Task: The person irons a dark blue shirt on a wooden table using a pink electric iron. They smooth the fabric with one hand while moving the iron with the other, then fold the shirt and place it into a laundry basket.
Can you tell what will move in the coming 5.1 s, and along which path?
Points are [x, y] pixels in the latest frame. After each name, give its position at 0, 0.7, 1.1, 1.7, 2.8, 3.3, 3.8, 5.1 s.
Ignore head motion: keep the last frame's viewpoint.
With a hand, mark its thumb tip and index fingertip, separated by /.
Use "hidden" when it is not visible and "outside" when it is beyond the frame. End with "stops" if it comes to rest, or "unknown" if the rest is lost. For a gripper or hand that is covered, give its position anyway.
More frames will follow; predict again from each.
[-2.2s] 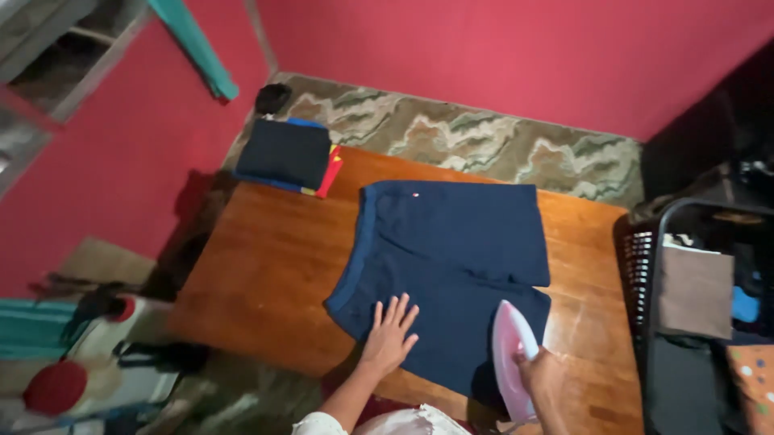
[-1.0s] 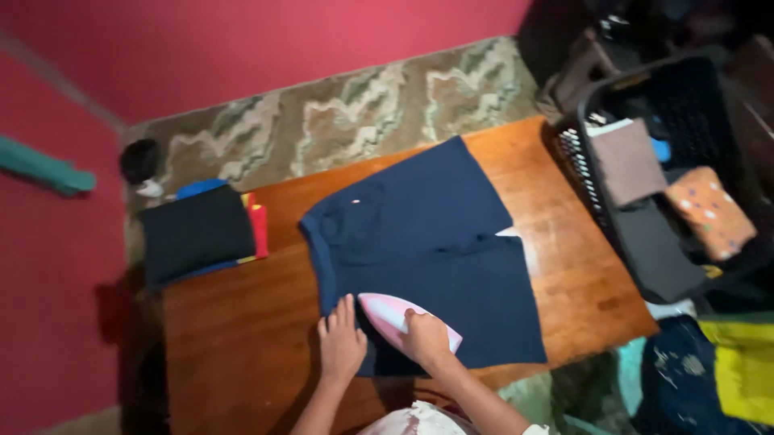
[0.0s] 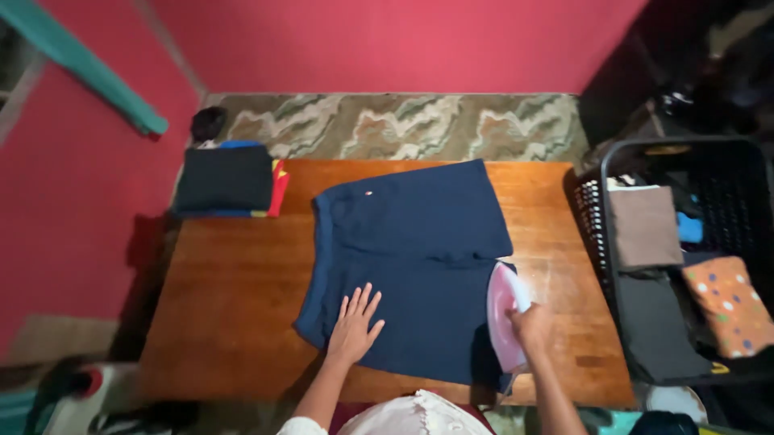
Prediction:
pink electric iron: [509, 317] [468, 308] [429, 315] [450, 317] [406, 314] [459, 332] [399, 299] [509, 319]
left hand: [382, 319]/[379, 292] [360, 313]/[355, 288] [349, 307]/[349, 279] [333, 304]/[332, 280] [350, 307]/[347, 278] [352, 309]/[346, 277] [358, 308]/[354, 264] [417, 329]/[413, 276]
right hand: [508, 310]/[526, 315] [466, 303]/[480, 302] [427, 312]/[440, 307] [452, 315]/[467, 312] [406, 317]/[419, 310] [459, 329]/[472, 329] [398, 299]/[409, 290] [513, 314]/[526, 317]

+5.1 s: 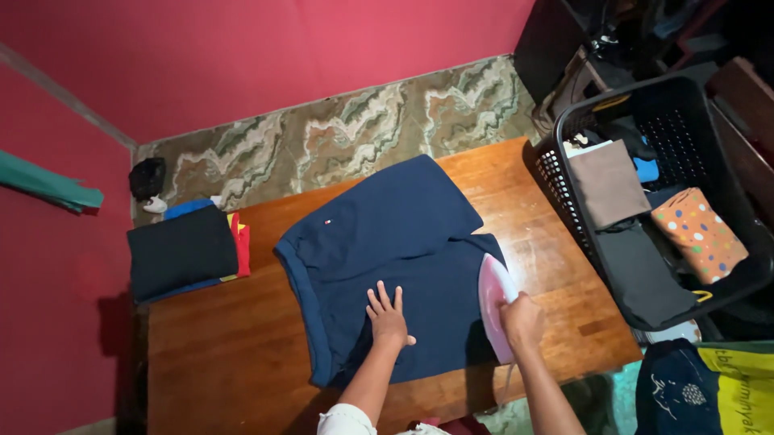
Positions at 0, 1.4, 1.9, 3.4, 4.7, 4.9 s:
pink electric iron: [499, 306] [450, 356] [480, 356] [422, 367] [397, 348] [420, 333]
left hand: [413, 341]/[396, 288] [354, 364]/[348, 336] [342, 380]/[354, 374] [335, 397]/[346, 379] [339, 359]/[332, 329] [339, 353]/[320, 320]
right hand: [502, 301]/[515, 299] [459, 364]/[459, 349] [486, 363]/[486, 346] [430, 377]/[428, 359] [401, 352]/[409, 340] [418, 335]/[427, 319]

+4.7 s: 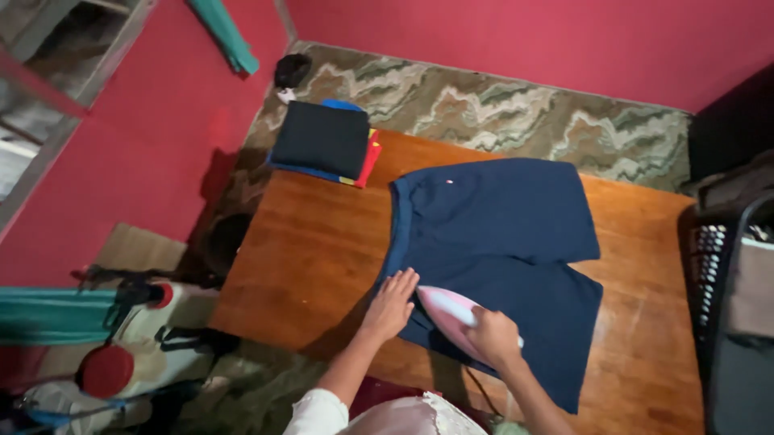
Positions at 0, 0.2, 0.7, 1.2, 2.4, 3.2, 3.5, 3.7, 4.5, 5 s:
pink electric iron: [463, 323] [493, 321] [477, 301] [583, 321] hidden [461, 228] [444, 210] [460, 213] [554, 215] [594, 225]
left hand: [409, 304]/[414, 275] [410, 298]/[407, 262] [417, 301]/[428, 260] [441, 295]/[426, 254] [503, 279]/[510, 245] [407, 222]/[400, 190] [409, 224]/[398, 185] [408, 225]/[403, 189] [465, 208]/[462, 186] [461, 214]/[461, 191]
right hand: [466, 328]/[476, 321] [490, 322]/[503, 313] [471, 301]/[483, 296] [583, 315]/[598, 322] unknown

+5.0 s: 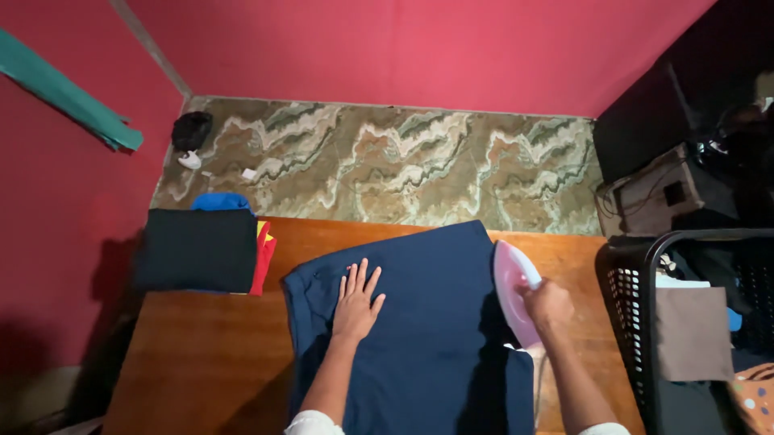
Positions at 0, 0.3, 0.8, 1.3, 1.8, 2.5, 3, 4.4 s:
pink electric iron: [519, 294] [567, 313] [583, 318] [583, 318] [583, 318] [583, 318] [583, 318] [424, 357]
dark blue shorts: [409, 344] [409, 344] [413, 340] [402, 353] outside [431, 367] stops
left hand: [382, 296]/[379, 269] [343, 300]/[341, 274] [322, 285]/[308, 261] [294, 310]/[293, 299] outside outside/[338, 413] [379, 388]/[370, 356] [392, 395]/[370, 339]
right hand: [518, 287]/[535, 289] [560, 304]/[585, 316] [480, 243]/[503, 228] [515, 284]/[523, 277] outside outside [479, 367]/[484, 337] [415, 349]/[438, 343]

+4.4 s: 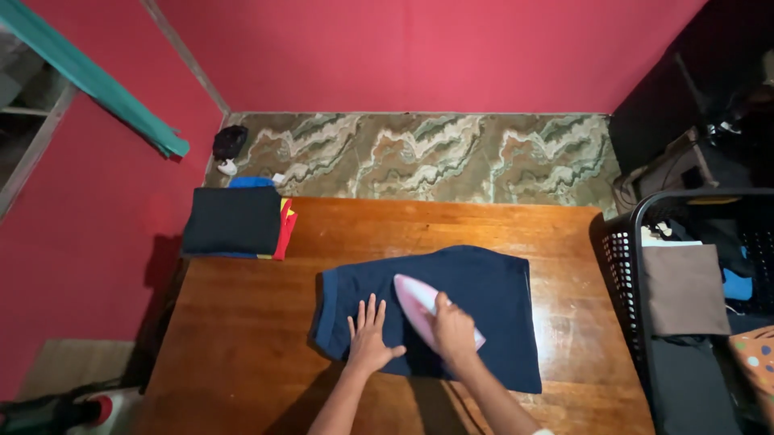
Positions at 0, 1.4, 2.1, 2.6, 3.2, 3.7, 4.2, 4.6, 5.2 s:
pink electric iron: [432, 314] [517, 324] [416, 311] [412, 296] [502, 277] [429, 316] [407, 334] [397, 352] [402, 345]
left hand: [403, 350]/[383, 300] [379, 324]/[361, 296] [354, 315]/[341, 287] [367, 308]/[361, 276] [390, 296]/[380, 270] [375, 318]/[357, 292] [341, 324]/[332, 292] [339, 328]/[331, 296] [355, 323]/[354, 295]
right hand: [424, 309]/[444, 304] [518, 303]/[531, 322] [403, 306]/[425, 295] [400, 300]/[411, 281] [493, 278]/[505, 263] [421, 317]/[435, 303] [402, 332]/[417, 317] [392, 347]/[404, 336] [385, 338]/[407, 341]

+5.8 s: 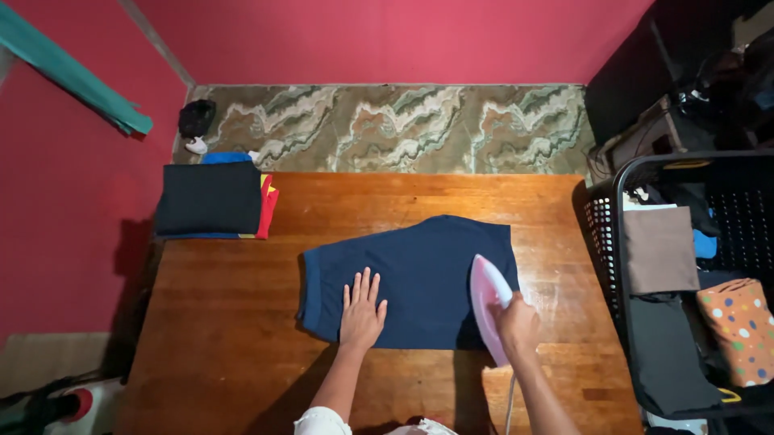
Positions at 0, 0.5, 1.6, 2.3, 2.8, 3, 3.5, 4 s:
pink electric iron: [495, 308] [500, 292] [404, 289] [385, 276] [460, 276] [480, 265] [507, 285] [487, 308]
left hand: [384, 300]/[377, 274] [383, 295]/[376, 270] [350, 293]/[332, 266] [345, 298]/[325, 265] [395, 277]/[381, 252] [396, 277]/[383, 252] [410, 284]/[397, 257] [415, 309]/[411, 281]
right hand: [491, 303]/[510, 306] [499, 284]/[518, 290] [401, 290]/[412, 279] [379, 280]/[391, 267] [454, 272]/[474, 271] [478, 263]/[494, 261] [502, 280]/[522, 286] [483, 307]/[498, 306]

